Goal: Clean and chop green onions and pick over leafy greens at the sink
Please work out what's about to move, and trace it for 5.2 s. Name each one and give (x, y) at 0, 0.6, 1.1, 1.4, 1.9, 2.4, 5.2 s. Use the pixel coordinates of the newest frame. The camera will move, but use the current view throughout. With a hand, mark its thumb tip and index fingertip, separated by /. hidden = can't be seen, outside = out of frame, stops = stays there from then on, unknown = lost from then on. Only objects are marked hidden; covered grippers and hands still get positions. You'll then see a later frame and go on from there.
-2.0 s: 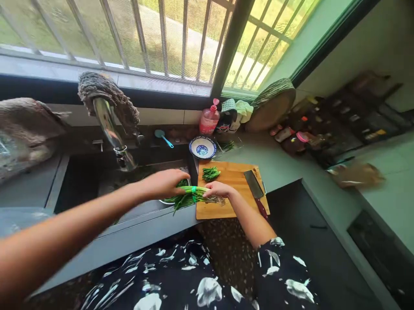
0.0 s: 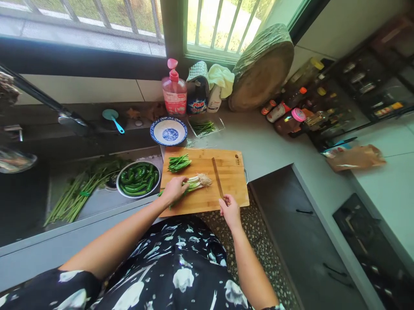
cleaver with red-brown handle: (218, 181) (184, 191) (190, 190) (194, 189) (188, 191) (186, 187) hidden
green onion tie band: hidden hidden (183, 188) (183, 189) (183, 190) (183, 189) (122, 223)
left hand: (187, 184)/(187, 183) (180, 197)/(179, 185) stops
right hand: (220, 200)/(221, 198) (193, 213)/(191, 212) (195, 210)/(195, 210) (199, 211)/(199, 213) (195, 210)/(195, 211) (193, 208)/(192, 207) (82, 208)/(99, 199)

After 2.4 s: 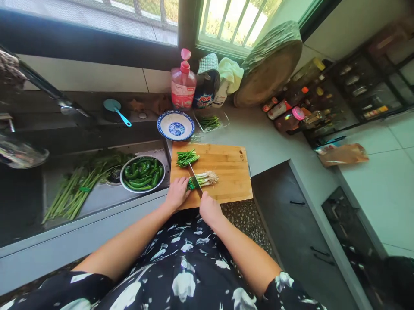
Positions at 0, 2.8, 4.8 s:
cleaver with red-brown handle: (195, 181) hidden (237, 172)
green onion tie band: (191, 183) (147, 216) hidden
right hand: (205, 201)/(204, 200) (103, 203)/(116, 193) unknown

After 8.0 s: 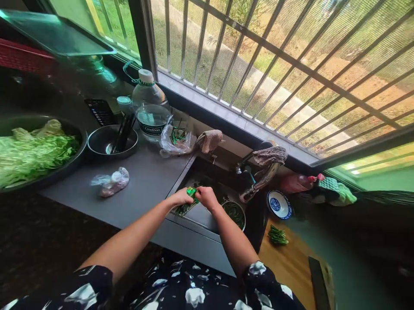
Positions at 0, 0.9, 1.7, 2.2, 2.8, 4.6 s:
bunch of green onions: (188, 199) (179, 192) (186, 188) (186, 190) (178, 197) (182, 196)
bunch of long-stemmed leafy greens: (194, 201) (194, 201) (194, 201) (194, 201) (194, 201) (200, 191)
left hand: (189, 202)/(189, 198) (183, 194)/(181, 185) (185, 195)/(186, 183) (181, 198)/(184, 189) (183, 197)/(183, 194) (193, 195)/(189, 193)
right hand: (198, 193)/(195, 195) (178, 139)/(180, 140) (188, 184)/(189, 183) (188, 185)/(188, 184) (186, 161)/(185, 164) (201, 190)/(201, 190)

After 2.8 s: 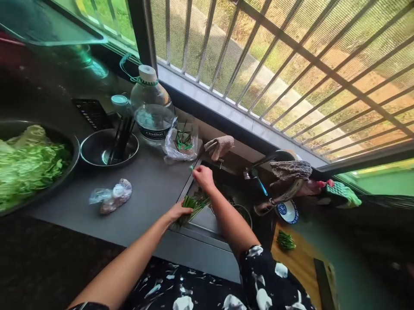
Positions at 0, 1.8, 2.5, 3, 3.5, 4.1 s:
bunch of green onions: (186, 208) (192, 202) (199, 201) (199, 201) (200, 201) (203, 201)
bunch of long-stemmed leafy greens: (200, 205) (208, 196) (224, 195) (223, 193) (224, 189) (227, 196)
left hand: (193, 210)/(193, 205) (201, 204)/(197, 202) (207, 201)/(202, 200) (204, 203)/(200, 202) unknown
right hand: (194, 170)/(193, 173) (207, 195)/(207, 195) (215, 197)/(216, 194) (212, 196)/(213, 193) (216, 193)/(215, 191) (219, 195)/(217, 193)

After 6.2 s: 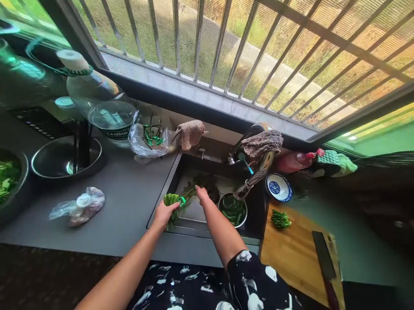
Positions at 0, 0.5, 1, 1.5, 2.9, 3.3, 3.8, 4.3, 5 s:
bunch of green onions: (171, 206) (170, 206) (167, 207) (201, 213) (201, 218) (186, 215) (165, 204) (177, 204) (184, 209)
left hand: (180, 202)/(176, 200) (180, 201)/(178, 201) (176, 202)/(175, 200) (205, 214)/(208, 205) (209, 217)/(208, 213) (194, 213)/(193, 207) (174, 201)/(174, 196) (186, 203)/(185, 195) (192, 209)/(191, 202)

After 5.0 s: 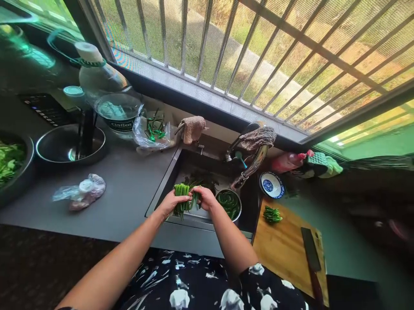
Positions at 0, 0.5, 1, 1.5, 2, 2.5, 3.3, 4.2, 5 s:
bunch of green onions: (184, 198) (183, 199) (180, 198) (169, 197) (173, 191) (182, 194) (179, 196) (161, 193) (181, 196)
left hand: (191, 198)/(190, 192) (192, 200)/(191, 193) (188, 197)/(186, 192) (176, 197)/(176, 195) (180, 188)/(180, 183) (188, 193)/(186, 188) (186, 194)/(184, 190) (169, 189)/(168, 187) (189, 194)/(189, 190)
right hand: (193, 189)/(193, 191) (191, 191)/(193, 191) (187, 192)/(192, 192) (152, 137)/(149, 132) (177, 182)/(180, 183) (189, 185)/(190, 188) (187, 192)/(189, 193) (169, 157)/(170, 160) (193, 186)/(192, 187)

